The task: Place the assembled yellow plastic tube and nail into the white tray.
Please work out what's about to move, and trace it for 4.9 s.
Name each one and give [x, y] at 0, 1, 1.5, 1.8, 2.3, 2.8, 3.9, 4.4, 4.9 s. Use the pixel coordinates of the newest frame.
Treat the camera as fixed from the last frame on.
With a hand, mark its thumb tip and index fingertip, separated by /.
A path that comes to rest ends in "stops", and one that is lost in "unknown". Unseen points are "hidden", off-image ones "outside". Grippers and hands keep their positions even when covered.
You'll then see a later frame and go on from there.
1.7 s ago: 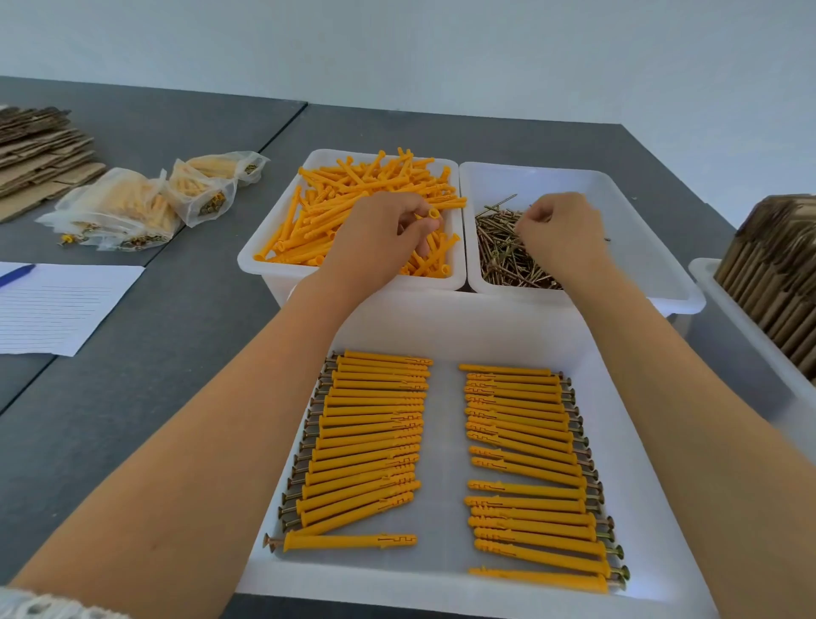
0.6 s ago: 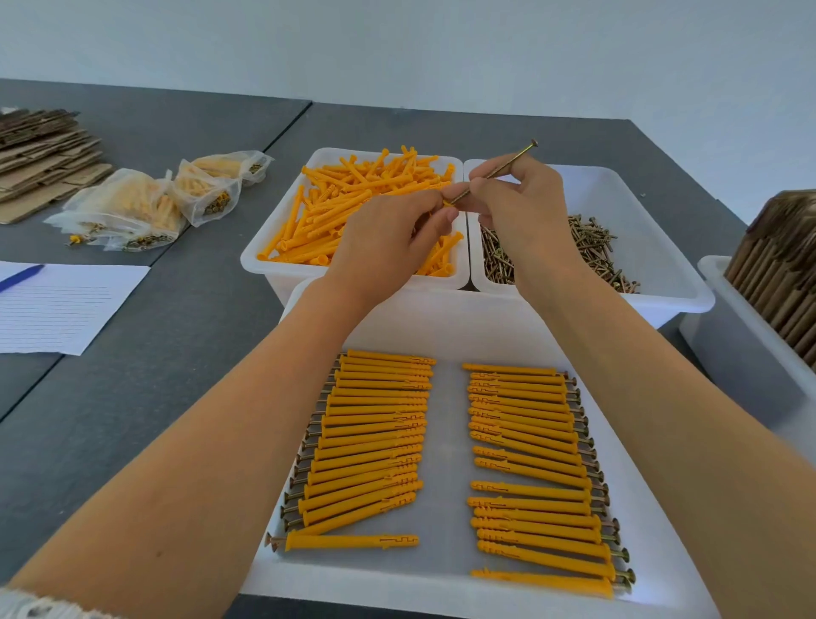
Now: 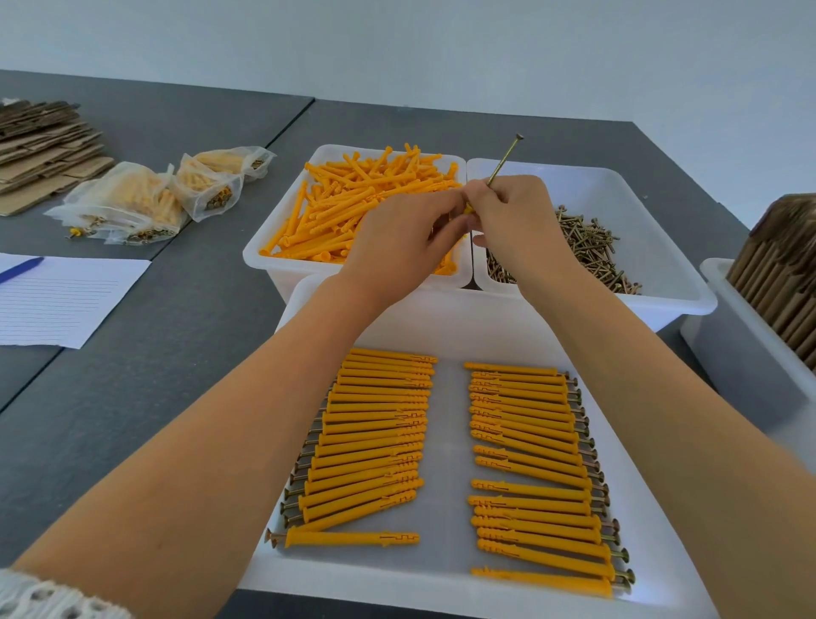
yellow plastic tube: [464, 211] [384, 458] [364, 533] [359, 539] [349, 550] stops
long metal nail: [500, 167] [326, 422] hidden hidden hidden hidden hidden hidden hidden
left hand: [468, 212]/[456, 233] [358, 159]/[403, 182] [365, 162]/[407, 179] [374, 164]/[411, 181] [390, 176]/[416, 185] [394, 179]/[417, 186] stops
right hand: [471, 184]/[463, 216] [381, 455]/[403, 458] [370, 484]/[356, 494] unknown

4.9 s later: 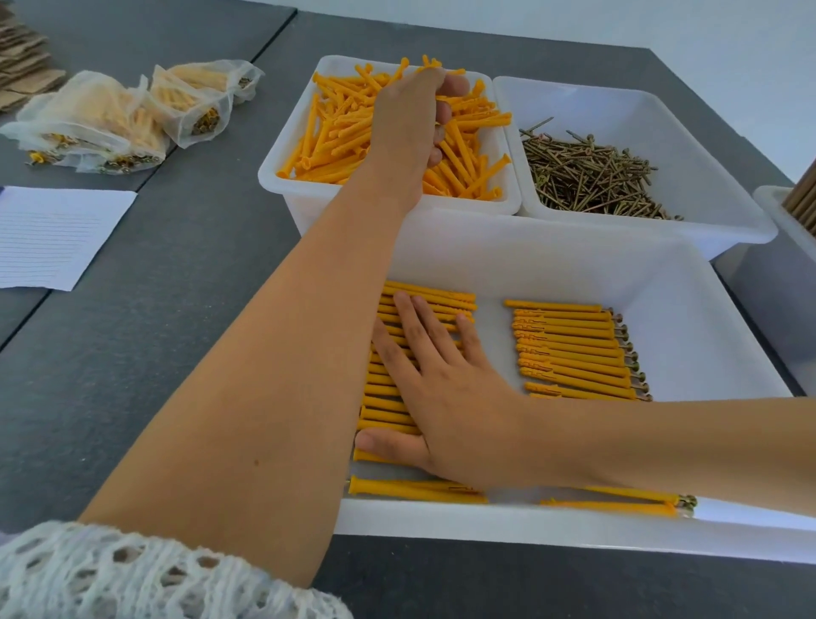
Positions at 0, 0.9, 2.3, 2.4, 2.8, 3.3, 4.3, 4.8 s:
yellow plastic tube: hidden hidden hidden hidden hidden [494, 149] [515, 134] [522, 142]
long metal nail: hidden hidden hidden hidden hidden hidden [594, 196] [565, 127]
left hand: [438, 89]/[464, 98] [435, 93]/[462, 101] [440, 94]/[471, 99] [440, 98]/[472, 104] [479, 152]/[495, 160] [492, 152]/[490, 156] [519, 135]/[512, 144] [532, 147]/[531, 151]
right hand: [357, 433]/[373, 313] [342, 440]/[357, 309] [335, 471]/[344, 328] [334, 454]/[347, 307] [628, 152]/[626, 146] [595, 207]/[605, 206] [613, 196]/[610, 205] [586, 122]/[590, 124]

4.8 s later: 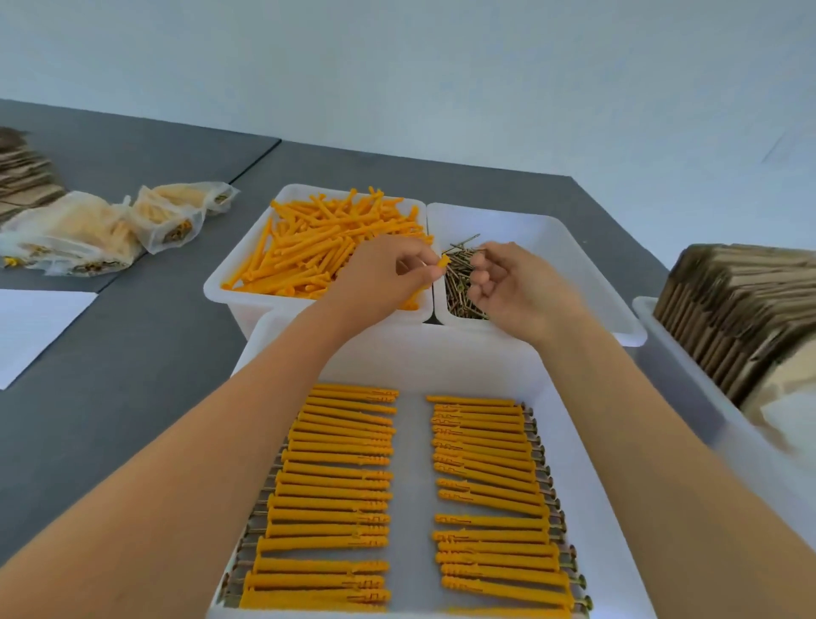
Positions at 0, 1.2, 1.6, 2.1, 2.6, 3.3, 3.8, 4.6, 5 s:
yellow plastic tube: [436, 262] [439, 276] [449, 244] [504, 411] [506, 412] [477, 396] stops
long metal nail: [469, 251] [480, 253] [469, 224] hidden hidden [528, 403] stops
yellow plastic tube: hidden hidden hidden hidden hidden hidden [405, 251] [422, 226] [419, 240]
long metal nail: hidden hidden hidden hidden hidden hidden [498, 296] [514, 247] [503, 246]
left hand: [438, 268]/[440, 271] [442, 279]/[444, 280] [456, 241]/[458, 241] [502, 385]/[514, 382] [507, 404]/[512, 390] [408, 281]/[399, 302] [399, 260]/[420, 248] [390, 230]/[410, 206] [381, 244]/[407, 227]
right hand: [481, 250]/[482, 252] [459, 260]/[458, 264] [569, 232]/[530, 248] [563, 270]/[539, 260] [556, 269]/[530, 266] [495, 312]/[495, 324] [507, 308]/[500, 315] [512, 246]/[487, 258] [502, 246]/[495, 246]

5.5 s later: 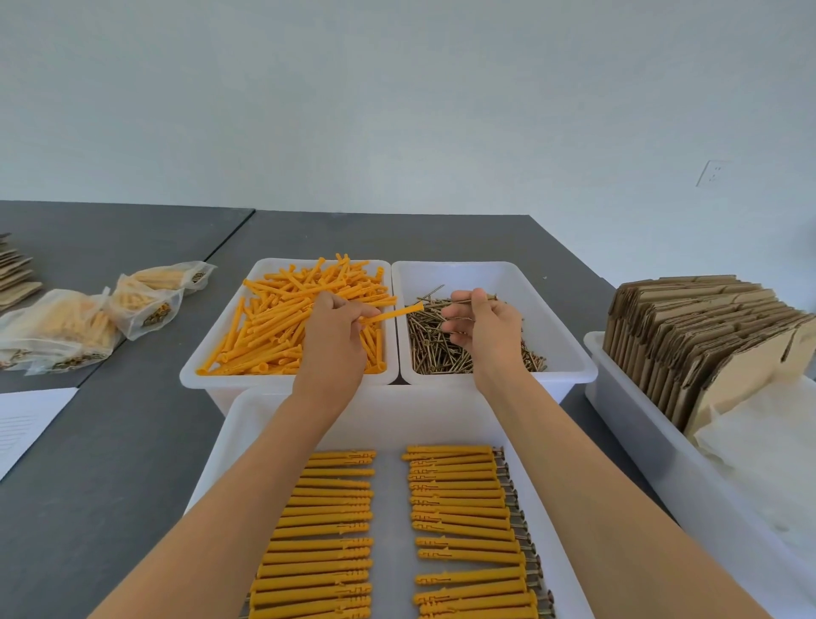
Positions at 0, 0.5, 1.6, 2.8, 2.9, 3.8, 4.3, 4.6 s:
yellow plastic tube: [385, 315] [388, 315] [396, 320] [396, 322] [397, 321] [391, 318] [475, 462] [482, 458]
long metal nail: [459, 301] [458, 305] [468, 298] [444, 301] [444, 302] [415, 299] [510, 456] [503, 451]
left hand: [349, 319]/[374, 307] [353, 318]/[379, 309] [370, 328]/[388, 317] [371, 330]/[389, 318] [372, 330]/[390, 317] [391, 322]/[388, 325] [465, 451]/[458, 447] [454, 444]/[467, 445]
right hand: [479, 291]/[450, 297] [467, 294]/[441, 302] [491, 285]/[460, 298] [436, 302]/[415, 310] [434, 303]/[414, 313] [413, 293]/[397, 322] [514, 302]/[485, 301] [497, 304]/[474, 303]

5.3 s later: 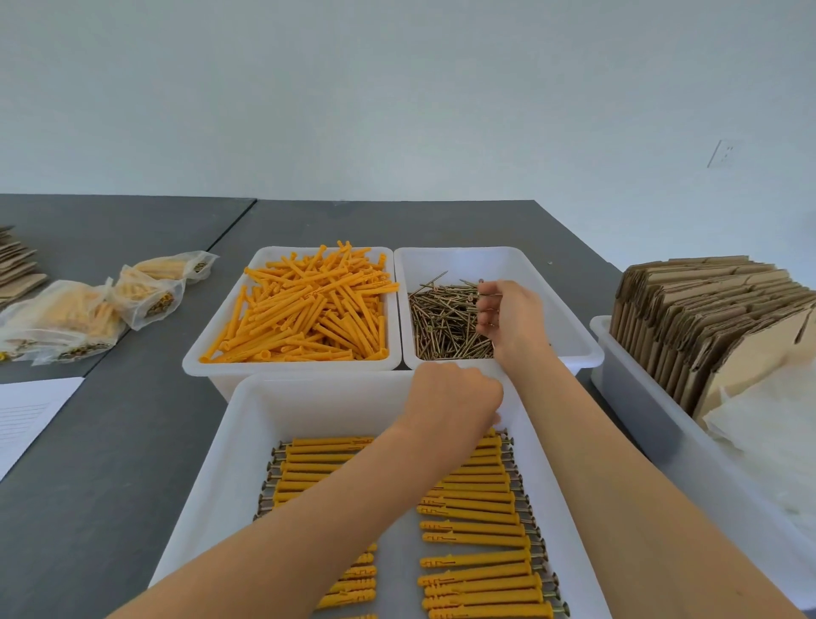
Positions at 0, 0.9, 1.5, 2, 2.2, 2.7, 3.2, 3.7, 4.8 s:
yellow plastic tube: [482, 437] [453, 433] [453, 433] [453, 433] [453, 433] [453, 433] [453, 433] hidden hidden
yellow plastic tube: hidden hidden hidden [371, 330] [375, 318] [384, 322] [383, 320] [469, 419] [457, 432]
long metal nail: hidden hidden hidden [462, 298] [460, 291] [420, 297] [396, 312] [500, 416] [503, 433]
left hand: [498, 401]/[475, 406] [432, 322]/[413, 345] [359, 334]/[376, 351] [378, 329]/[378, 331] [379, 318]/[377, 324] [389, 322]/[386, 328] [392, 319]/[388, 333] [495, 417]/[475, 415] [362, 456]/[371, 454]
right hand: [494, 295]/[476, 291] [509, 299]/[487, 295] [445, 335]/[425, 314] [458, 296]/[451, 300] [471, 269]/[456, 273] [454, 266]/[459, 266] [449, 266]/[430, 289] [518, 300]/[497, 294] [505, 296]/[481, 297]

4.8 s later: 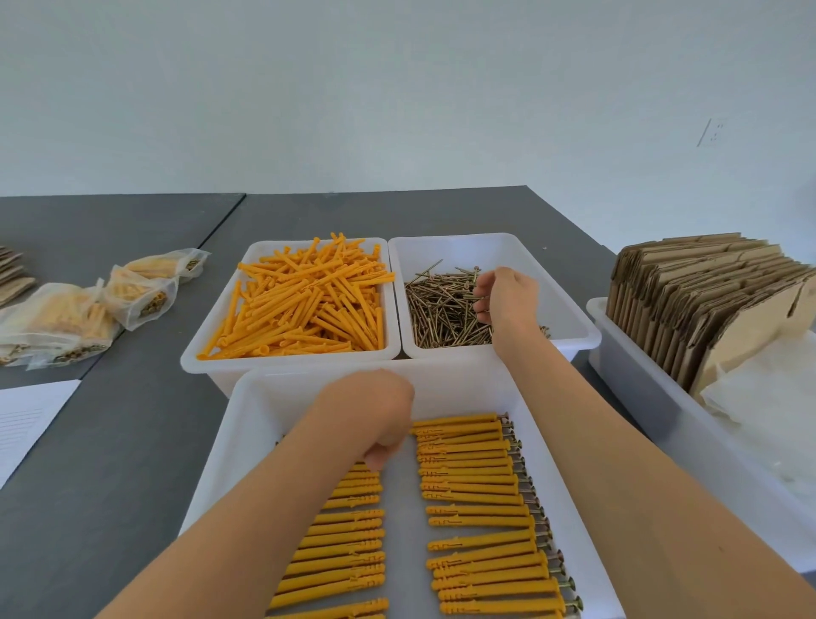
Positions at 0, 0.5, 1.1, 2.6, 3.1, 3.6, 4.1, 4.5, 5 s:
left hand: [365, 445]/[375, 443] [395, 442]/[392, 432] [440, 422]/[418, 416] [486, 406]/[476, 413] [495, 407]/[476, 411] [495, 403]/[480, 415] [496, 410]/[481, 407] [497, 408]/[495, 385] [484, 406]/[490, 392]

